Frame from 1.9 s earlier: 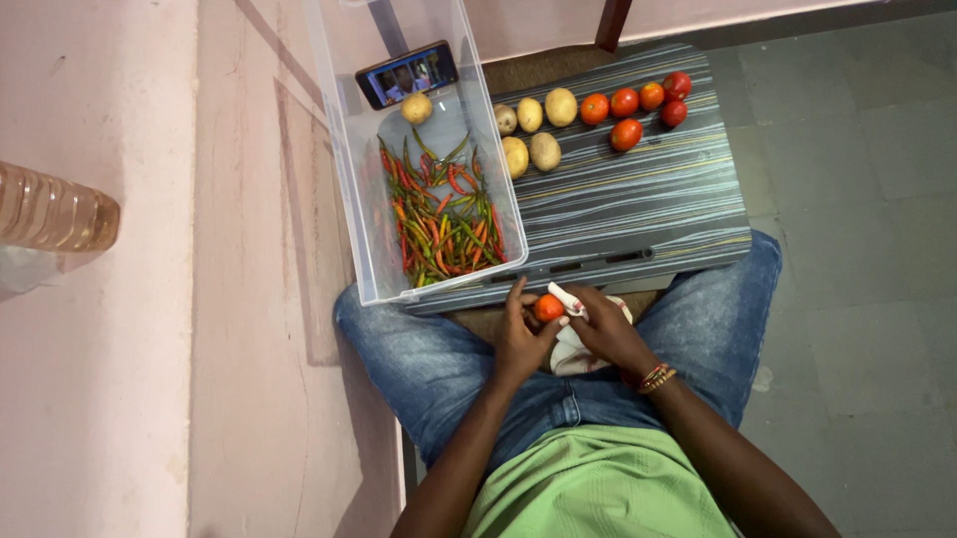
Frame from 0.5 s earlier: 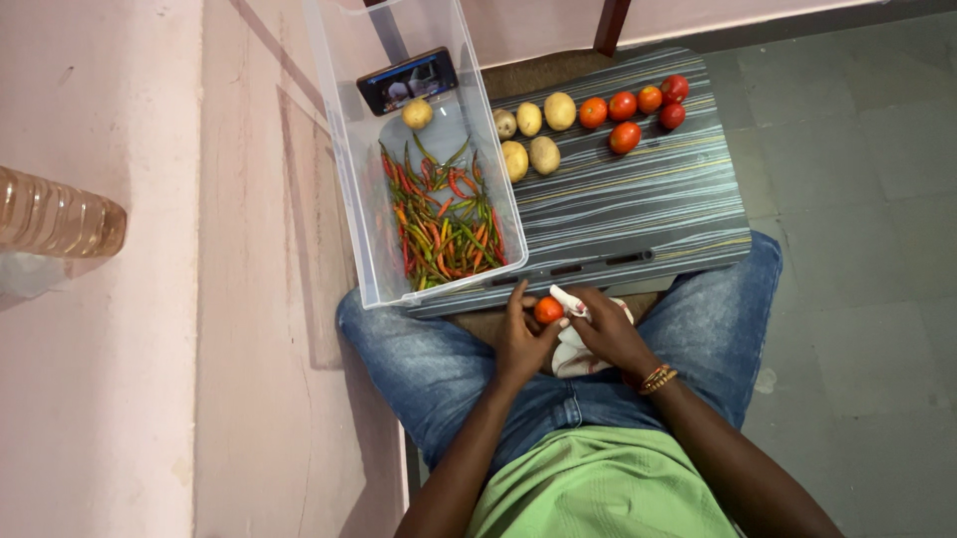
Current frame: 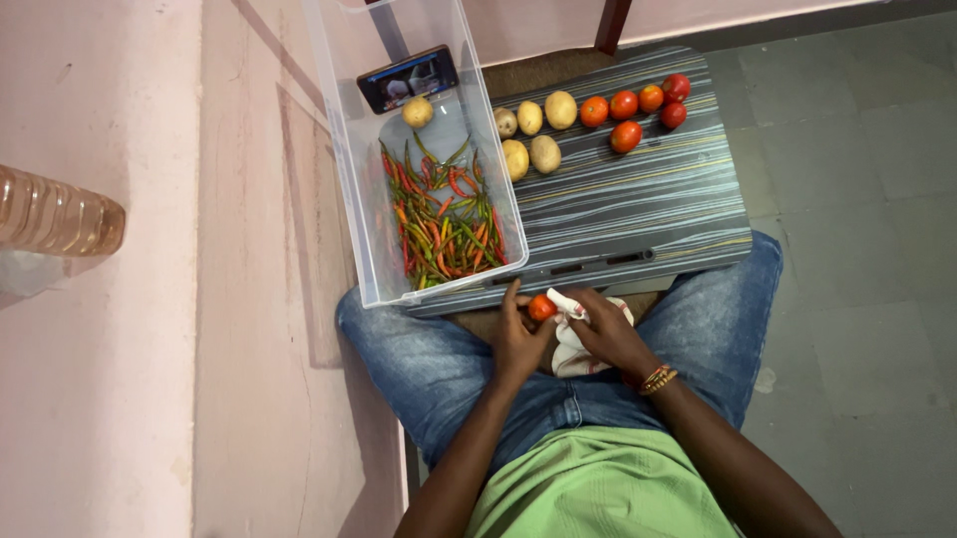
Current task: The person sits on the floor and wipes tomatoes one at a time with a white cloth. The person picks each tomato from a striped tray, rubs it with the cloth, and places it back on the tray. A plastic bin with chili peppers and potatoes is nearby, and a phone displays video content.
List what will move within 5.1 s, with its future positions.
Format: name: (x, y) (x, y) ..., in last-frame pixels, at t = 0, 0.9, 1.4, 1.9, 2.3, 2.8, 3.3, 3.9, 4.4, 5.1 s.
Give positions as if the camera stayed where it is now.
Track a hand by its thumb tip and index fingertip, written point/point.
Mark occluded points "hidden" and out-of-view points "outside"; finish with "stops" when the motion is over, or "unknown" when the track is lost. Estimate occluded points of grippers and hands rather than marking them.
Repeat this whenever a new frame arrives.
left hand: (559, 319)/(519, 279) (561, 320)/(517, 278) (559, 317)/(515, 277) (560, 320)/(512, 278) (555, 320)/(510, 281) (560, 320)/(516, 279) (566, 326)/(519, 280) (562, 326)/(518, 282) (552, 318)/(504, 282) (541, 316)/(498, 275)

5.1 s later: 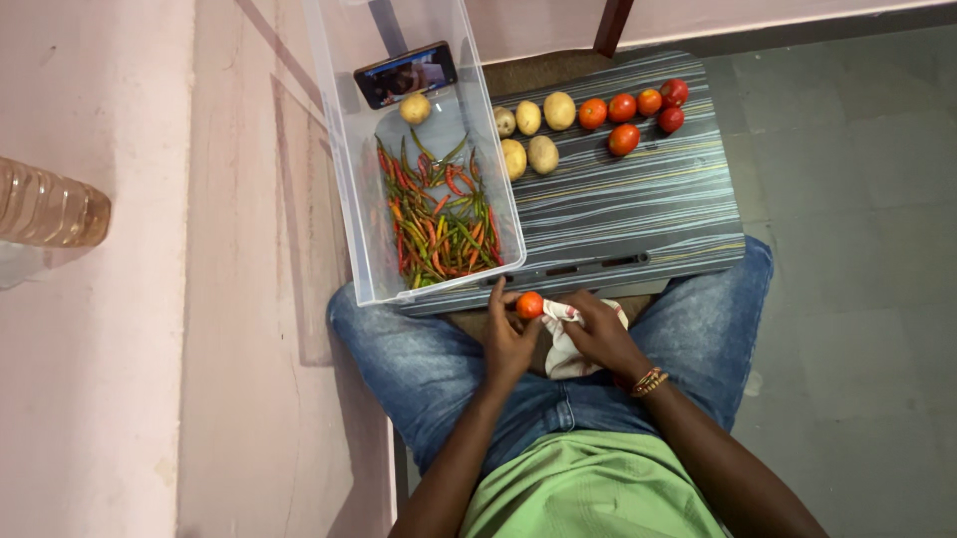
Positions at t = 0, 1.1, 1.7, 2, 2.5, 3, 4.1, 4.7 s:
red tomato: (529, 305) (538, 311) (539, 311) stops
left hand: (544, 319)/(502, 277) (553, 323)/(513, 281) (555, 325)/(515, 283) (569, 332)/(526, 285) stops

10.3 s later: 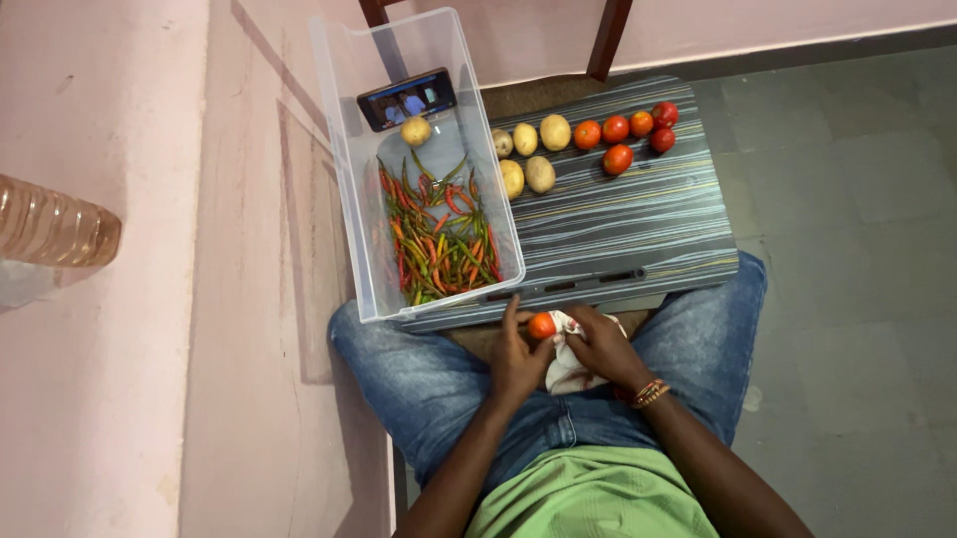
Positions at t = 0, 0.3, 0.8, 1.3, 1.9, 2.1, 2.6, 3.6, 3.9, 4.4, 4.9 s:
left hand: (557, 340)/(516, 295) (556, 336)/(514, 291) (562, 339)/(520, 290) (560, 343)/(519, 294) (559, 341)/(522, 294) (563, 341)/(528, 293) (563, 341)/(531, 292) (559, 339)/(521, 290) (564, 340)/(527, 292) (563, 343)/(529, 293) (567, 348)/(536, 295)

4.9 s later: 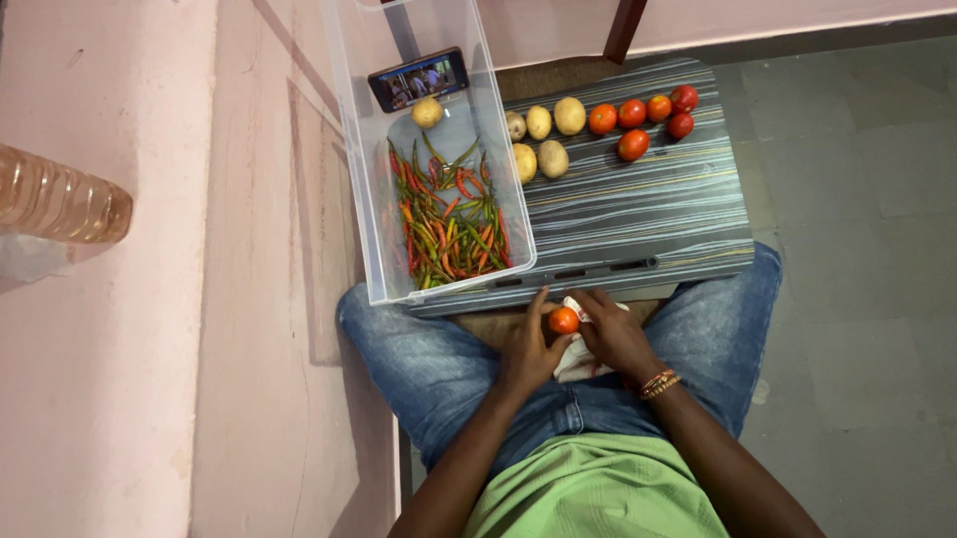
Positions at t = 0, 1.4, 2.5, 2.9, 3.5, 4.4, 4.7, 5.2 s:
red tomato: (564, 320) (544, 304) (555, 312) (559, 319) (552, 316) (561, 319) (550, 312) (559, 318)
left hand: (574, 339)/(544, 286) (558, 319)/(518, 274) (565, 330)/(532, 280) (569, 337)/(540, 284) (565, 333)/(531, 283) (571, 338)/(541, 285) (560, 327)/(527, 280) (570, 337)/(540, 285)

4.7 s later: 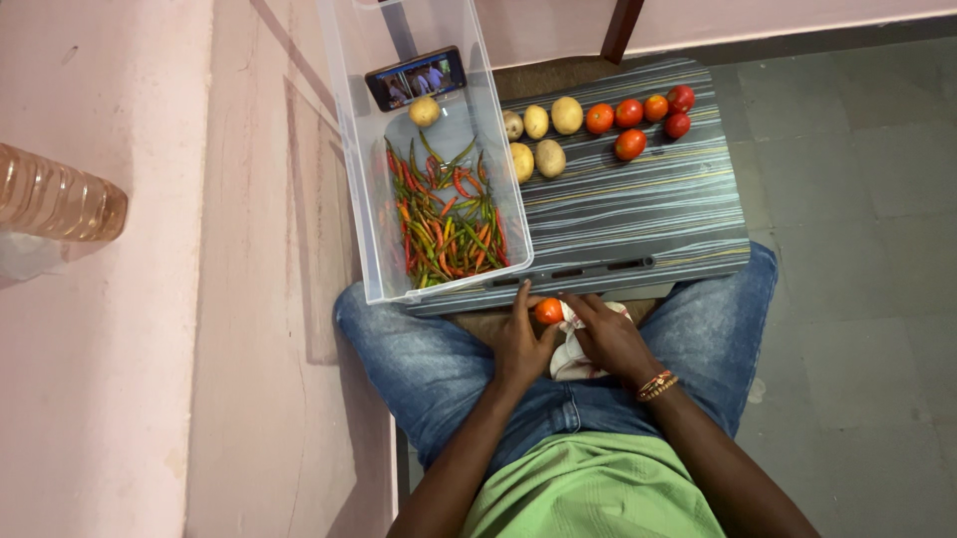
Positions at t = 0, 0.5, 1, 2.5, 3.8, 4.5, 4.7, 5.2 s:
red tomato: (549, 311) (558, 317) (553, 313) (661, 130) stops
white cloth with red stripes: (574, 347) (574, 348) (576, 340) (601, 325) stops
red tomato: (630, 145) (630, 145) (630, 145) (630, 145) (630, 145) (630, 138) (628, 140) (610, 190)
left hand: (559, 325)/(525, 279) (568, 336)/(539, 284) (566, 328)/(531, 283) (588, 317)/(572, 279) (587, 314)/(571, 281) (585, 328)/(584, 299) (575, 321)/(579, 300) (581, 317)/(563, 324)
right hand: (576, 330)/(564, 293) (578, 324)/(568, 290) (574, 314)/(576, 279) (661, 147)/(666, 115) (655, 148)/(669, 117) (620, 154)/(643, 126) (618, 157)/(643, 130) (599, 209)/(624, 178)

